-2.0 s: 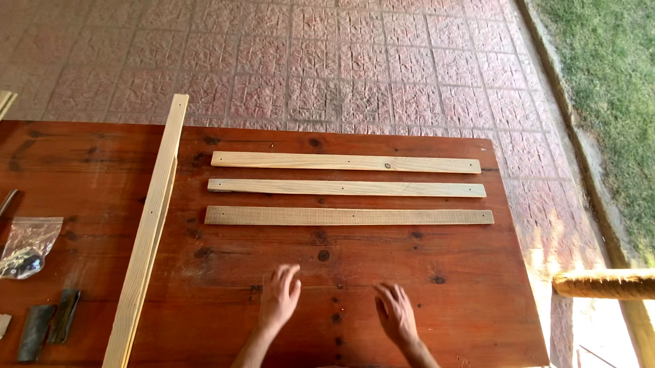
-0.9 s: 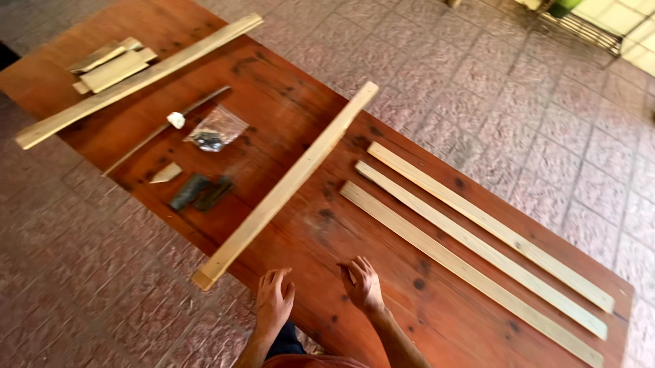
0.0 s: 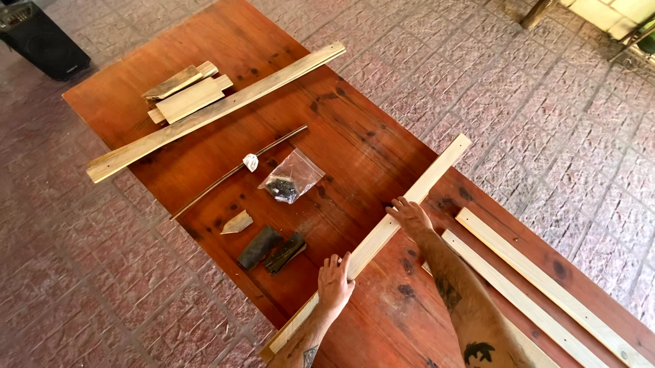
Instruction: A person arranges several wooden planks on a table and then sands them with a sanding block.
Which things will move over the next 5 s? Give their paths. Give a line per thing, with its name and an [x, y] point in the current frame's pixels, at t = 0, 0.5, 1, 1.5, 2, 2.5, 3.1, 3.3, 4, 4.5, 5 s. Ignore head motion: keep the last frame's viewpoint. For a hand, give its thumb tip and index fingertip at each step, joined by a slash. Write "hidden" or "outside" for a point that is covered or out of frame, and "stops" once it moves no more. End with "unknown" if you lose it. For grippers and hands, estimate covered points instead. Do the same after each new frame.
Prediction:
straight pale wooden plank: [372, 242] [386, 252] outside outside outside outside outside outside outside outside [455, 339]
left hand: [351, 279]/[346, 252] [348, 294]/[350, 268] outside outside outside outside/[488, 359] [464, 363]/[479, 351] [463, 362]/[479, 351] [462, 358]/[477, 350] [461, 356]/[476, 349] outside
right hand: [405, 223]/[386, 208] [409, 245]/[395, 222] outside outside outside outside outside outside outside outside outside

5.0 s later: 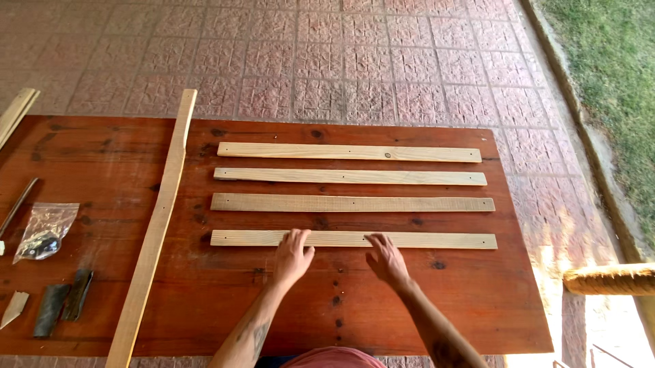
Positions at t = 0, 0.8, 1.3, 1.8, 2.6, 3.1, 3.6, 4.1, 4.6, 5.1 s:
wooden plank with one narrowed end: [158, 227] [158, 227] [158, 227] [164, 230] [195, 245] [323, 315] [344, 302] [350, 274] stops
left hand: [310, 250]/[309, 234] [255, 325]/[246, 308] [147, 308]/[132, 299] [154, 283]/[125, 268] [153, 314]/[145, 291] [236, 341]/[243, 320] [262, 317]/[274, 296] [275, 287]/[284, 267] stops
right hand: [369, 255]/[364, 236] [292, 303]/[285, 298] [198, 230]/[193, 224] [185, 191]/[159, 186] [220, 217]/[203, 200] [353, 322]/[350, 297] [377, 314]/[375, 289] [381, 288]/[378, 267] stops

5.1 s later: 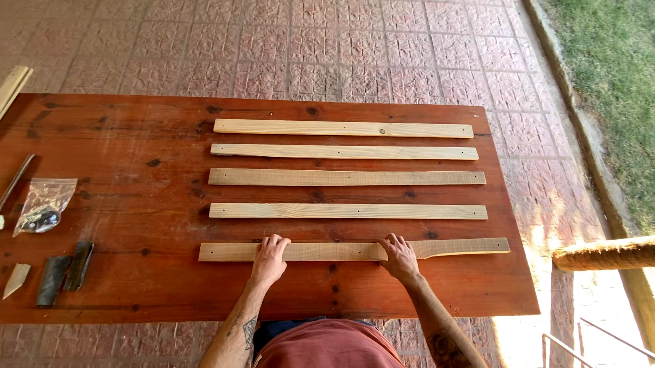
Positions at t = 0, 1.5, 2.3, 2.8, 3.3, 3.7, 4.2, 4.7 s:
wooden plank with one narrowed end: [352, 251] [355, 253] [368, 262] stops
dark sanding block: [79, 266] [79, 266] [79, 266] [79, 266] [64, 269] [137, 289] [228, 300] [283, 286]
left hand: [280, 263]/[289, 245] [273, 261]/[286, 247] [186, 317]/[187, 308] [85, 330]/[82, 322] [86, 330]/[82, 321] [113, 296]/[136, 295] [222, 291]/[231, 290] [273, 283]/[278, 280]
right hand: [382, 264]/[377, 242] [378, 266]/[378, 242] [212, 291]/[207, 291] [105, 269]/[84, 266] [84, 264]/[77, 265] [155, 288]/[149, 286] [231, 305]/[230, 301] [298, 292]/[289, 281]

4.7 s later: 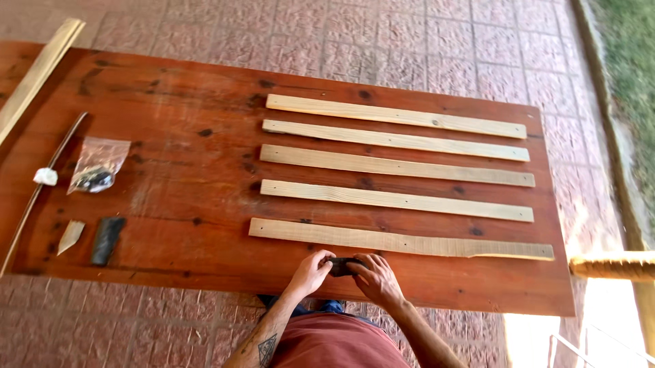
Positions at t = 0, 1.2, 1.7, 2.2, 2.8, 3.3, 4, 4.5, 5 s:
dark sanding block: [342, 267] [312, 111] [291, 100] [294, 98] [304, 105] [316, 108] [346, 105] [341, 108] [339, 106]
left hand: [331, 263]/[335, 260] [275, 116]/[275, 97] [278, 113]/[276, 84] [278, 120]/[277, 100] [278, 117]/[278, 100] [277, 116]/[278, 98] [275, 117]/[278, 99] [306, 120]/[312, 95] [314, 125]/[319, 108]
right hand: [355, 274]/[348, 263] [313, 122]/[308, 113] [287, 109]/[281, 102] [291, 109]/[282, 100] [306, 118]/[293, 109] [317, 121]/[307, 115] [342, 115]/[335, 107] [337, 119]/[328, 111] [335, 118]/[326, 117]

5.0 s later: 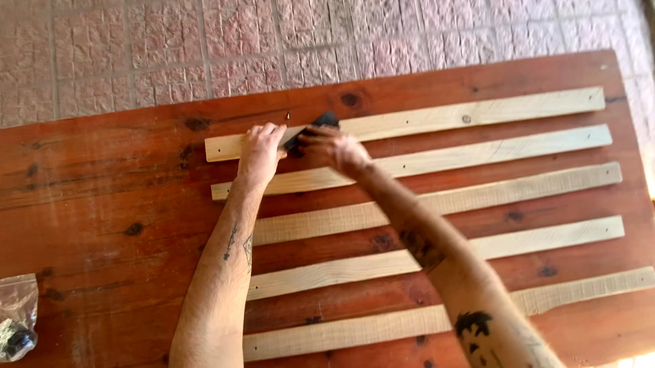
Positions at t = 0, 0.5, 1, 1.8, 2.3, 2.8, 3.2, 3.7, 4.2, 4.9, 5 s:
dark sanding block: [312, 134] [323, 135] [332, 137] [377, 113] [370, 126] [368, 132] [398, 113] [424, 113] [448, 109] [480, 106] [480, 110]
left hand: [283, 155]/[284, 130] [283, 157]/[285, 130] [283, 157]/[284, 129] [282, 158]/[284, 131] [294, 157]/[287, 129] [326, 152]/[327, 127] [323, 153]/[324, 128] [320, 154]/[322, 130] stops
right hand: [311, 153]/[297, 153] [327, 155]/[311, 153] [338, 153]/[321, 152] [382, 127]/[362, 124] [366, 144]/[354, 137] [359, 155]/[348, 151] [388, 132]/[376, 124] [412, 131]/[403, 120] [437, 131]/[427, 118] [470, 129]/[462, 117] [464, 132]/[454, 120]

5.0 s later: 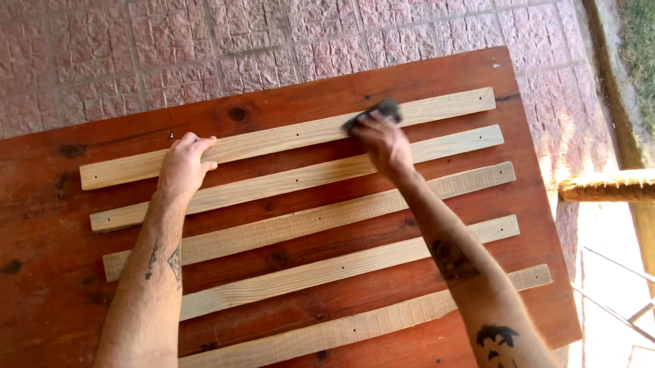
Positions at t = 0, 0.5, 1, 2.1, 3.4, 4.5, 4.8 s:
dark sanding block: [372, 118] [403, 112] [399, 114] [483, 96] [502, 146] [135, 232] [118, 211]
left hand: [214, 168]/[215, 143] [212, 169]/[213, 143] [349, 139]/[357, 109] [397, 121]/[414, 98] [423, 149]/[436, 129] [114, 249]/[99, 227] [107, 237]/[97, 202]
right hand: [361, 140]/[347, 129] [395, 133]/[377, 126] [396, 140]/[382, 131] [475, 112]/[464, 101] [492, 164]/[483, 151] [139, 257]/[127, 253] [119, 237]/[110, 234]

